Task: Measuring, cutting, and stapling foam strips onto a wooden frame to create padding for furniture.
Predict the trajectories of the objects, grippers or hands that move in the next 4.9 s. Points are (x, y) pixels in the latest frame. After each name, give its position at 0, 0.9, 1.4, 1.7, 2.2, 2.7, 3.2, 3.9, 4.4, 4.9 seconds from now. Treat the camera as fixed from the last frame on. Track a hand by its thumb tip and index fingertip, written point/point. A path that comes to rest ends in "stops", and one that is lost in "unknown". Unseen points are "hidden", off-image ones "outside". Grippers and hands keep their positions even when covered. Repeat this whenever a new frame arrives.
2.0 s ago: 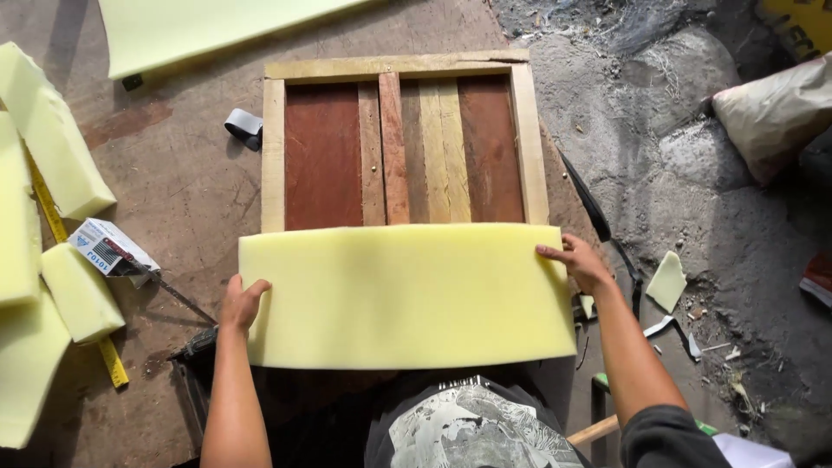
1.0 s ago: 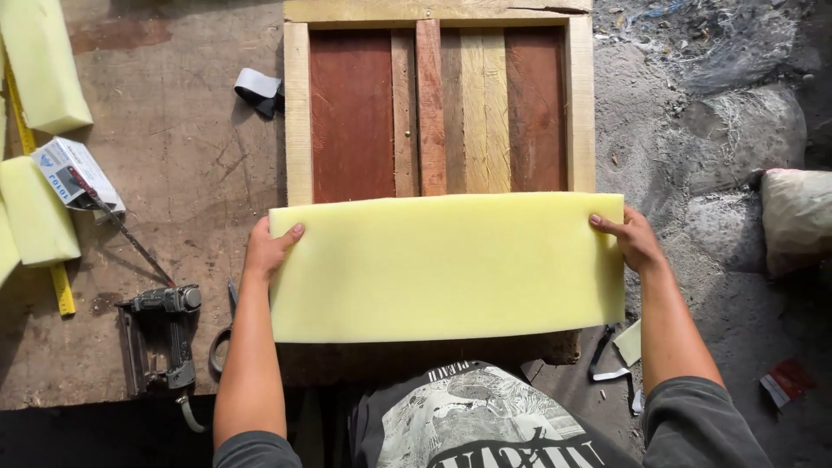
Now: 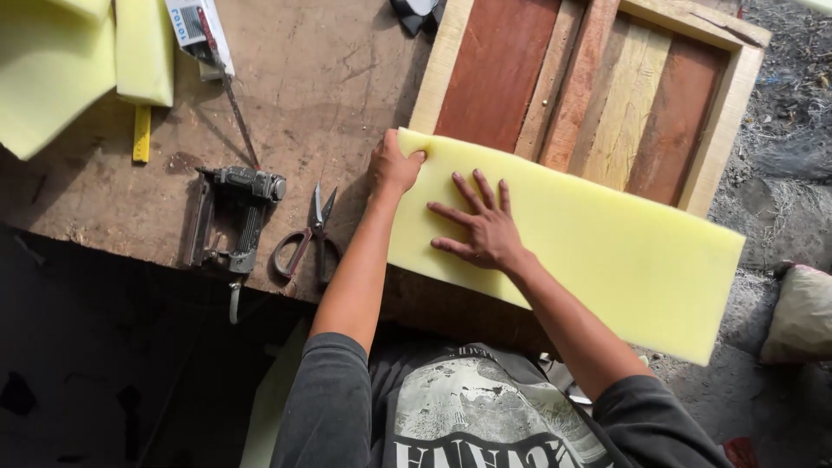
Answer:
large rectangular yellow foam pad: (559, 243) (544, 245) (545, 230) (545, 230) (545, 230) (545, 230) (545, 230) (545, 230) (545, 230) (537, 236)
pneumatic staple gun: (234, 214) (234, 214) (230, 203) (237, 193) (399, 314) (421, 300) (438, 309) (426, 300) (345, 289) (347, 303)
left hand: (420, 151)/(398, 132) (428, 251)/(401, 248) (267, 240)/(224, 220) (254, 225)/(221, 206) (405, 350)/(399, 356) (425, 332)/(419, 341) (442, 333)/(440, 330) (431, 330)/(429, 328) (377, 308)/(338, 294) (446, 255)/(429, 265)
right hand: (431, 240)/(430, 203) (432, 259)/(429, 207) (428, 252)/(423, 201) (434, 256)/(426, 195) (429, 265)/(422, 192) (424, 262)/(421, 195) (426, 261)/(421, 196) (425, 263)/(419, 198) (433, 233)/(426, 197) (440, 216)/(430, 181)

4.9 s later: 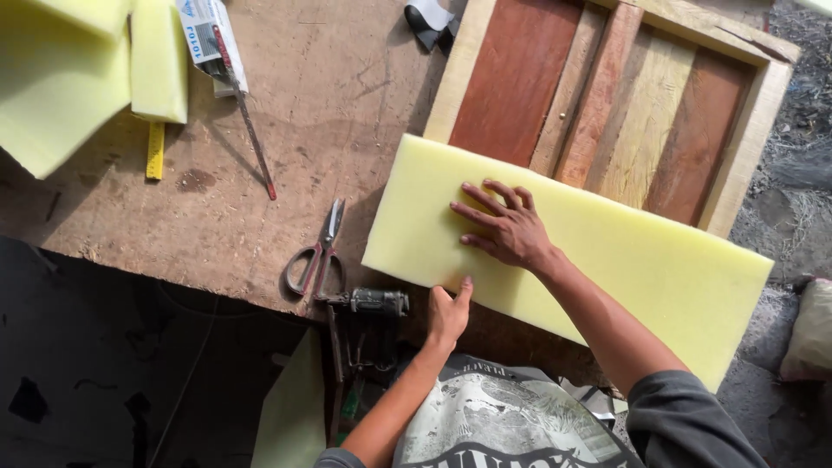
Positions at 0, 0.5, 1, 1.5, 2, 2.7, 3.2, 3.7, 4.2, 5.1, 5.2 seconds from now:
large rectangular yellow foam pad: (562, 260) (492, 140) (514, 159) (525, 182) (516, 179) (493, 169) (491, 162) (493, 159) (486, 155) (509, 242) (513, 242)
wooden frame: (591, 137) (579, 65) (621, 112) (658, 149) (658, 149) (658, 149) (658, 149) (658, 149) (608, 53) (579, 121) (587, 120)
pneumatic staple gun: (364, 325) (363, 313) (360, 312) (368, 313) (483, 314) (500, 294) (513, 304) (489, 323) (352, 309) (380, 274) (423, 256)
left hand: (466, 277)/(447, 286) (396, 342)/(369, 334) (391, 335)/(372, 327) (393, 334)/(357, 310) (481, 345)/(475, 345) (503, 320)/(497, 322) (518, 334)/(499, 309) (488, 351)/(479, 328) (360, 339)/(352, 327) (383, 301)/(370, 296) (424, 289)/(413, 283)
right hand: (461, 238)/(452, 203) (409, 95)/(420, 56) (488, 228)/(502, 171) (532, 275)/(520, 215) (521, 249)/(512, 214) (518, 253)/(510, 219) (516, 254)/(513, 219) (520, 204)/(539, 162) (497, 134)/(518, 70) (488, 215)/(532, 166) (491, 215)/(538, 183)

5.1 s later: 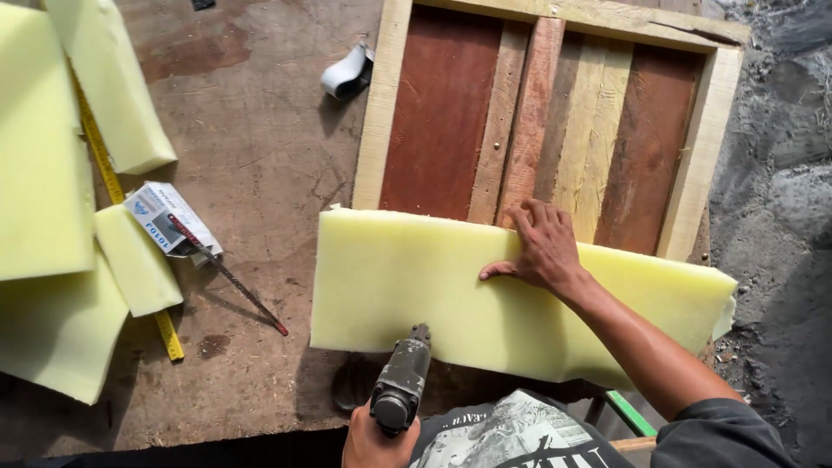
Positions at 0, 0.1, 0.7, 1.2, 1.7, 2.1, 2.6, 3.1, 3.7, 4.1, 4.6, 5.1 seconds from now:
wooden frame: (536, 156) (544, 150) (550, 135) (546, 138) (539, 140) (546, 148) (542, 140) stops
pneumatic staple gun: (402, 383) (434, 355) (497, 278) (506, 252) (522, 249) (515, 280) (516, 363) (472, 390) (498, 454) outside (498, 465) outside
strip of staples: hidden hidden hidden hidden hidden hidden hidden hidden hidden (187, 250) (109, 346) hidden
left hand: (414, 415)/(401, 409) (447, 395)/(435, 389) (518, 312)/(500, 322) (517, 289)/(511, 289) (527, 280)/(521, 283) (532, 321)/(526, 327) (490, 452)/(494, 400) (196, 252)/(191, 247) (187, 252)/(186, 255) (196, 254)/(195, 255) (74, 351)/(59, 349) outside
right hand: (483, 282)/(507, 212) (485, 280)/(520, 224) (529, 274)/(543, 237) (531, 273)/(542, 241) (531, 273)/(547, 243) (540, 278)/(543, 234) (581, 354)/(524, 388) outside/(450, 409) outside/(492, 440) outside/(500, 452) outside/(486, 435) outside

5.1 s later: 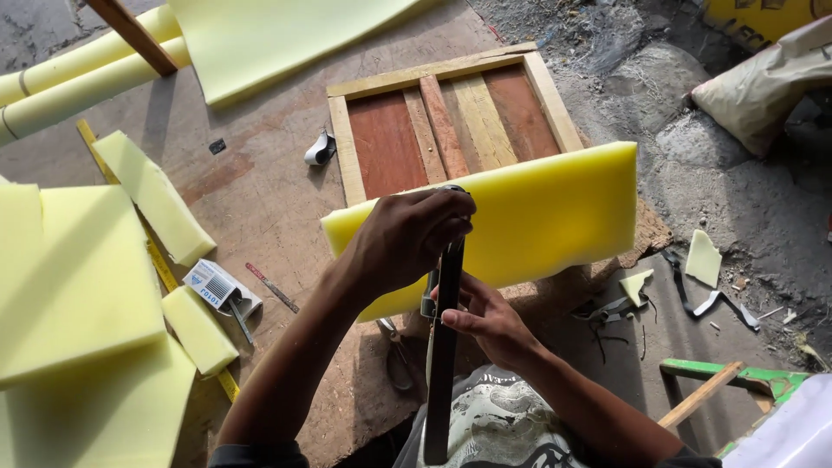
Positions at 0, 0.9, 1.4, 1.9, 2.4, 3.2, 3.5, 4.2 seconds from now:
large rectangular yellow foam pad: (491, 227) (491, 227) (491, 227) (491, 227) (487, 228) (497, 228) (498, 223) (488, 197)
wooden frame: (449, 146) (449, 146) (449, 146) (449, 146) (456, 140) (455, 144) (456, 143) (460, 132)
pneumatic staple gun: (445, 292) (450, 258) (427, 208) (406, 240) (429, 237) (460, 169) (461, 177) (468, 190)
left hand: (463, 221)/(481, 212) (427, 204)/(422, 184) (425, 221)/(424, 234) (422, 250)/(415, 255) (446, 245)/(443, 249) (476, 180)/(479, 179) (477, 185)/(477, 186) (481, 204)/(474, 199)
right hand: (442, 314)/(431, 273) (466, 256)/(456, 278) (471, 194)/(452, 223) (464, 196)/(464, 163) (466, 198)/(480, 188) (477, 210)/(482, 191) (475, 206)/(483, 187) (559, 160)/(571, 124)

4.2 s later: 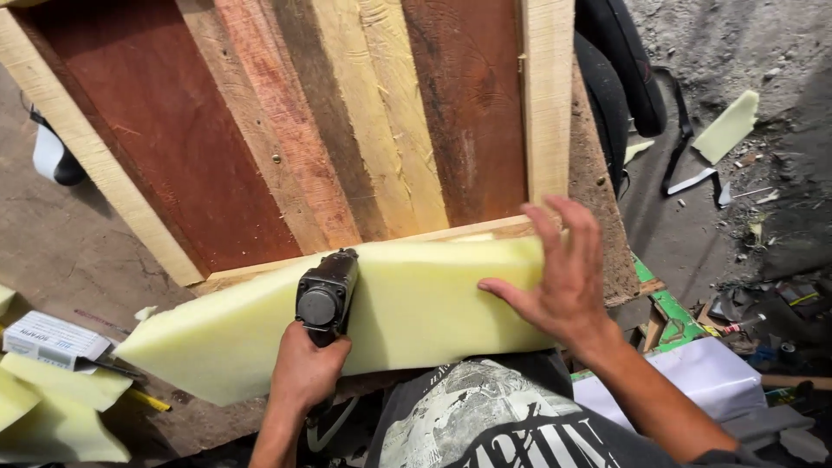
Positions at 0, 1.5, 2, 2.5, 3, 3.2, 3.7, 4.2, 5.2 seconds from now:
large rectangular yellow foam pad: (358, 316) (390, 303) (402, 304) (389, 307) (370, 329) (383, 302) (381, 309) (371, 309) (364, 322)
pneumatic staple gun: (328, 296) (546, 256) (553, 256) (281, 414) (83, 431) (72, 379) (137, 326) (135, 316) (138, 341)
left hand: (340, 346)/(325, 352) (536, 313)/(529, 307) (541, 319)/(532, 305) (330, 445)/(320, 423) (138, 455)/outside (110, 414)/(109, 439) (149, 365)/(144, 379) (131, 360)/(137, 358) (79, 363)/(44, 375)
right hand: (475, 286)/(522, 214) (543, 242)/(557, 222) (548, 243)/(571, 224) (573, 219)/(570, 206) (203, 335)/(188, 271) (216, 297)/(214, 268) (227, 295)/(210, 264) (206, 299)/(199, 262) (178, 284)/(174, 269)

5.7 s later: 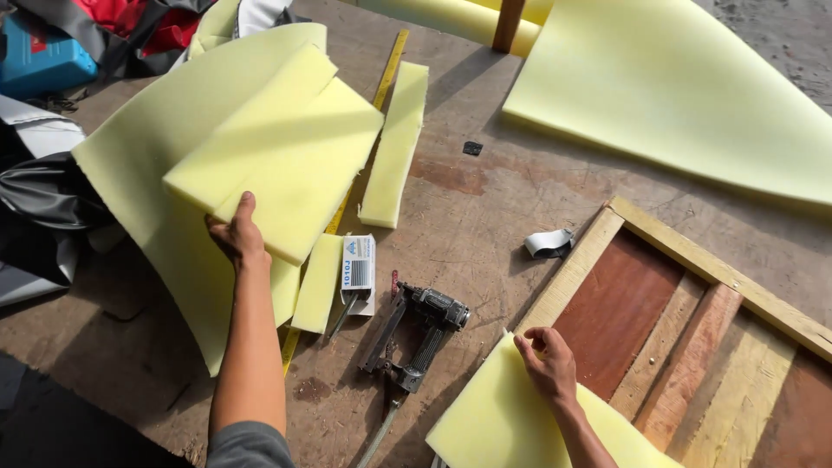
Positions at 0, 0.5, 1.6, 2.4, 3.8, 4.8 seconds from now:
flat yellow foam strip: (250, 127) (581, 317) (748, 321) (722, 359) (713, 390) (723, 406)
wide yellow foam slab: (289, 166) (480, 275) (376, 178) stops
left hand: (249, 196)/(227, 204) (493, 364)/(524, 365) (662, 412)/(630, 384) (689, 432)/(654, 398) outside/(636, 428) outside/(625, 465)
right hand: (519, 339)/(526, 340) (582, 367)/(577, 328) (731, 414)/(737, 405) (690, 439)/(679, 439) outside/(709, 466) outside

